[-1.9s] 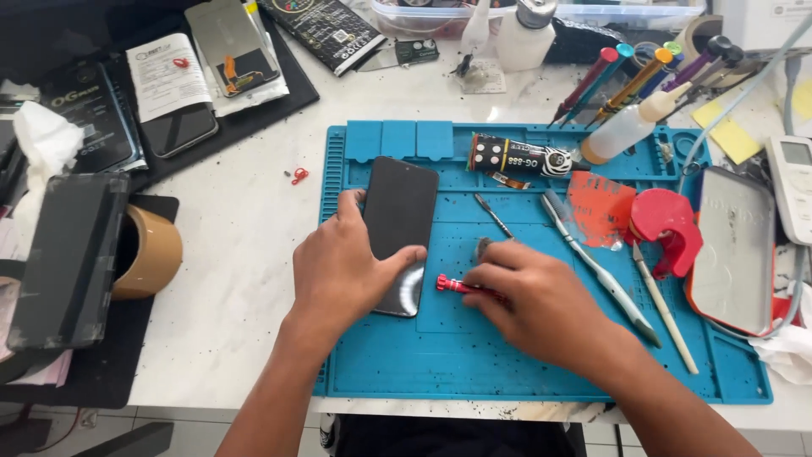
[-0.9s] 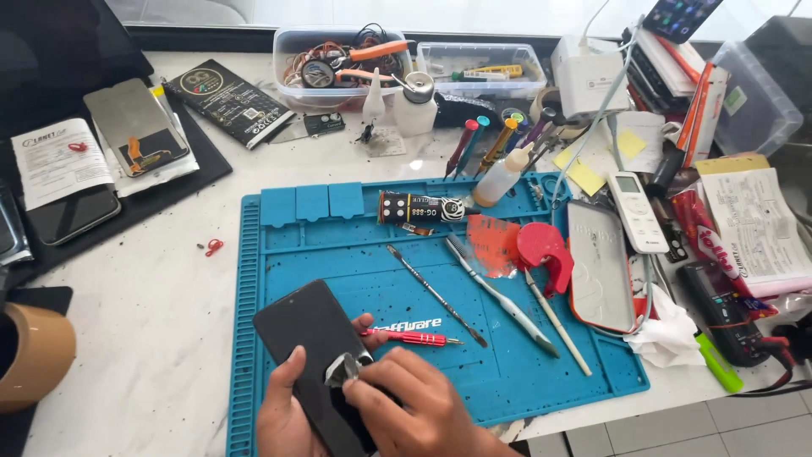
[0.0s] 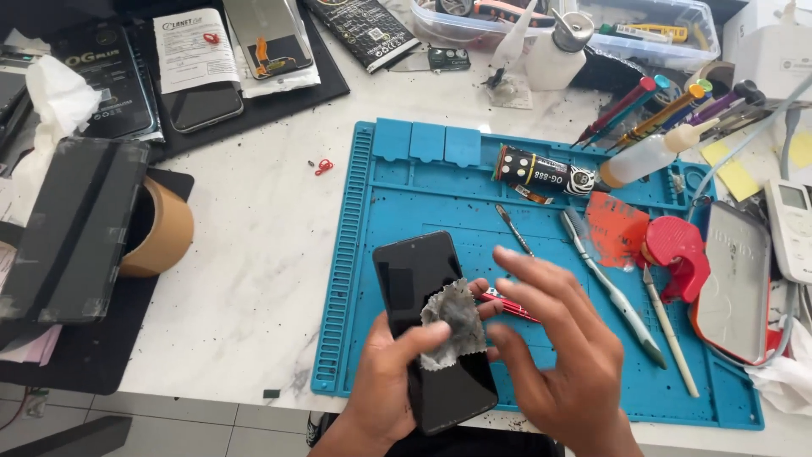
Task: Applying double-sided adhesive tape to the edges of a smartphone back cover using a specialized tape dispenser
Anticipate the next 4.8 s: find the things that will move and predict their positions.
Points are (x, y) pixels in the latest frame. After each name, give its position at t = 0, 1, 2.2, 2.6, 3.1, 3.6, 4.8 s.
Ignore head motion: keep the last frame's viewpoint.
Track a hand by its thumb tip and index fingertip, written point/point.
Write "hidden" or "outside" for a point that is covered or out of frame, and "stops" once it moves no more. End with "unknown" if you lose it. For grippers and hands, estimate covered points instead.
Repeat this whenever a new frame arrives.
blue smartphone: (434, 333) (432, 327) (469, 256) (480, 227) (480, 246) (493, 209) (444, 221)
small gray cleaning cloth: (453, 325) (448, 283) (476, 226) (493, 187) (484, 209) (495, 185) (450, 146)
left hand: (448, 324)/(465, 278) (385, 273)/(457, 255) (424, 180)/(518, 200) (449, 161)/(523, 174) (449, 222)/(502, 219) (468, 170)/(501, 171) (395, 140)/(472, 131)
right hand: (489, 329)/(496, 285) (418, 396)/(436, 271) (473, 333)/(459, 218) (484, 281)/(480, 183) (482, 261)/(472, 212) (491, 249)/(482, 188) (417, 234)/(443, 142)

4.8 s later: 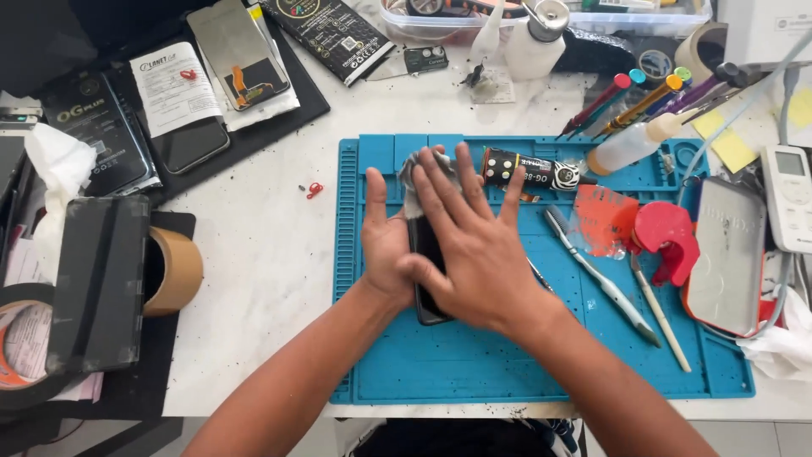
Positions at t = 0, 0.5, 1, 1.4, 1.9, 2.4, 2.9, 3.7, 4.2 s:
blue smartphone: (426, 241) (416, 245) (440, 281) (442, 318) (445, 286) (478, 275) (479, 282) (467, 292) (463, 297)
small gray cleaning cloth: (421, 178) (408, 184) (430, 323) (426, 264) (444, 310) (505, 237) (510, 281) (479, 266) (492, 317)
left hand: (370, 172)/(445, 150) (374, 173)/(428, 152) (418, 208)/(458, 194) (412, 219)/(439, 228) (413, 207)/(430, 225) (488, 242)/(476, 218) (493, 251)/(483, 230) (474, 240)/(470, 242) (475, 244)/(468, 246)
right hand: (398, 267)/(415, 173) (381, 264)/(405, 172) (441, 340)/(440, 311) (434, 259)/(436, 254) (448, 297)/(456, 301) (508, 224)/(512, 222) (515, 268)/(518, 266) (486, 248)/(492, 263) (497, 300)/(497, 309)

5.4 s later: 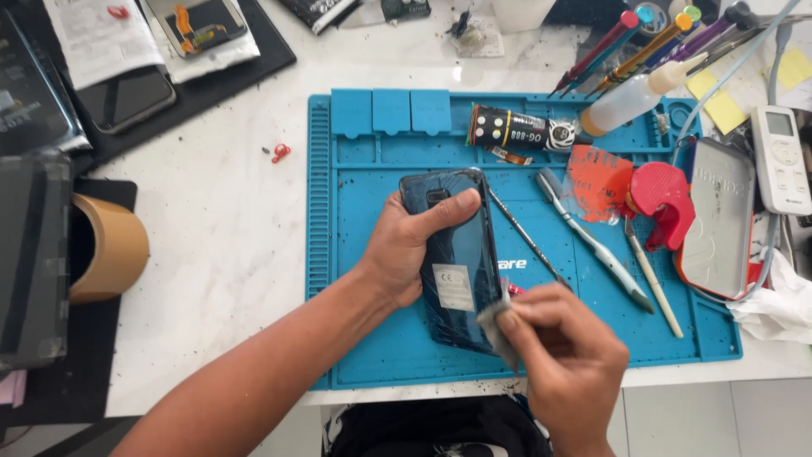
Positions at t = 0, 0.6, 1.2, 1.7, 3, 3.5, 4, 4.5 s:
blue smartphone: (455, 261) (453, 227) (449, 241) (445, 242) (433, 233) (429, 232) (440, 240) (435, 250)
small gray cleaning cloth: (499, 330) (499, 319) (457, 320) (457, 316) (430, 331) (425, 290) (439, 332) (431, 291)
left hand: (473, 199)/(461, 208) (459, 192)/(507, 180) (402, 170)/(490, 195) (396, 174)/(482, 201) (409, 201)/(445, 182) (405, 204)/(439, 172) (412, 201)/(444, 179) (417, 200)/(441, 208)
right hand: (502, 310)/(503, 314) (515, 302)/(519, 299) (456, 335)/(457, 331) (452, 336)/(453, 335) (427, 328)/(439, 331) (426, 265)/(439, 283) (438, 315)/(448, 327) (435, 262)/(452, 282)

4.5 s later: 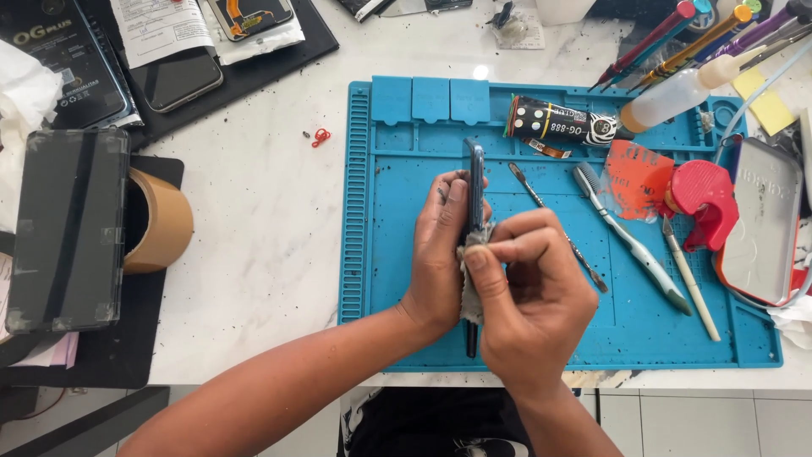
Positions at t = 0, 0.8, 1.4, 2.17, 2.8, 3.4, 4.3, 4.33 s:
blue smartphone: (475, 235) (489, 254) (479, 258) (501, 297) (525, 283) (501, 303) (558, 285) (555, 280)
small gray cleaning cloth: (473, 273) (480, 309) (548, 170) (527, 200) (639, 264) (549, 237) (617, 294) (614, 295)
left hand: (460, 184)/(481, 194) (479, 197)/(496, 201) (476, 197)/(524, 205) (524, 259)/(545, 259) (557, 331)/(587, 241) (533, 326)/(575, 226) (578, 330)/(609, 276) (586, 318)/(611, 264)
right hand: (478, 244)/(494, 264) (487, 280)/(506, 298) (573, 135)/(576, 158) (561, 178)/(585, 196) (647, 254)/(669, 242) (556, 215)/(572, 216) (614, 276)/(658, 281) (611, 276)/(656, 280)

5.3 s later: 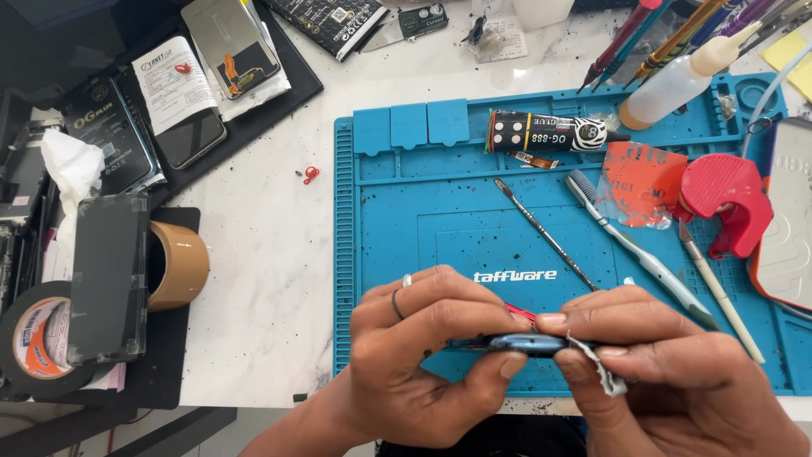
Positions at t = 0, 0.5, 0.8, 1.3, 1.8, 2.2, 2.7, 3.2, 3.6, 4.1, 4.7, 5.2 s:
blue smartphone: (523, 344) (504, 291) (423, 281) (413, 327) (452, 329) (416, 306) (429, 303) (427, 324) (437, 381) (397, 386) (383, 413) (387, 413)
small gray cleaning cloth: (599, 368) (571, 266) (576, 261) (530, 237) stops
red tape dispenser: (727, 201) (727, 201) (727, 201) (727, 201) (727, 201) (727, 201) (735, 188) (586, 310) (468, 320) (450, 346) (455, 373) (453, 365)
left hand: (518, 348)/(517, 326) (496, 280)/(486, 256) (415, 239)/(412, 215) (375, 276)/(374, 261) (470, 324)/(456, 290) (393, 281)/(394, 257) (437, 308)/(411, 271) (384, 294)/(409, 268) (440, 373)/(436, 312) (411, 415)/(414, 296) (424, 450)/(420, 409) (443, 424)/(425, 394)
right hand: (569, 364)/(619, 362) (567, 247)/(601, 256) (556, 244)/(575, 233) (491, 346)/(498, 277) (484, 355)/(483, 343) (726, 244)/(708, 220) (686, 196)/(743, 151) (589, 302)/(560, 254) (469, 290)/(458, 299) (479, 371)/(461, 352) (504, 378)/(516, 405) (515, 361)/(535, 394)

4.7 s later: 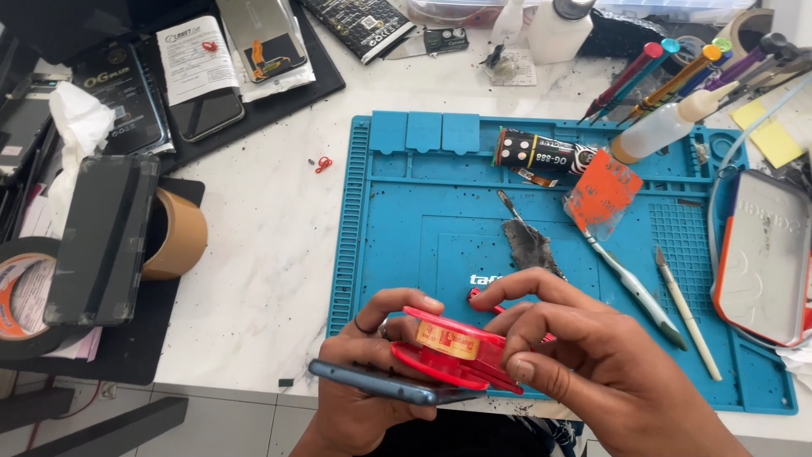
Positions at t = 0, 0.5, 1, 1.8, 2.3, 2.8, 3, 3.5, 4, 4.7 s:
blue smartphone: (387, 385) (389, 388) (379, 329) (408, 320) (366, 306) (445, 382) (468, 394) (473, 385) (448, 383) (462, 387)
red tape dispenser: (459, 350) (457, 344) (439, 297) (445, 275) (441, 210) (449, 223) stops
left hand: (428, 419)/(421, 386) (443, 399)/(426, 372) (403, 357)/(390, 309) (400, 314)/(399, 274) (325, 289)/(355, 247) (442, 347)/(451, 318) (470, 367)/(476, 328) (477, 380)/(475, 343) (456, 375)/(459, 337) (463, 367)/(471, 330)
right hand: (510, 351)/(516, 381) (519, 339)/(533, 372) (521, 313)/(521, 325) (487, 324)/(538, 301) (477, 239)/(500, 233) (549, 372)/(550, 399) (548, 378)/(545, 399) (526, 359)/(536, 370) (606, 353)/(512, 315) (493, 392)/(534, 298)

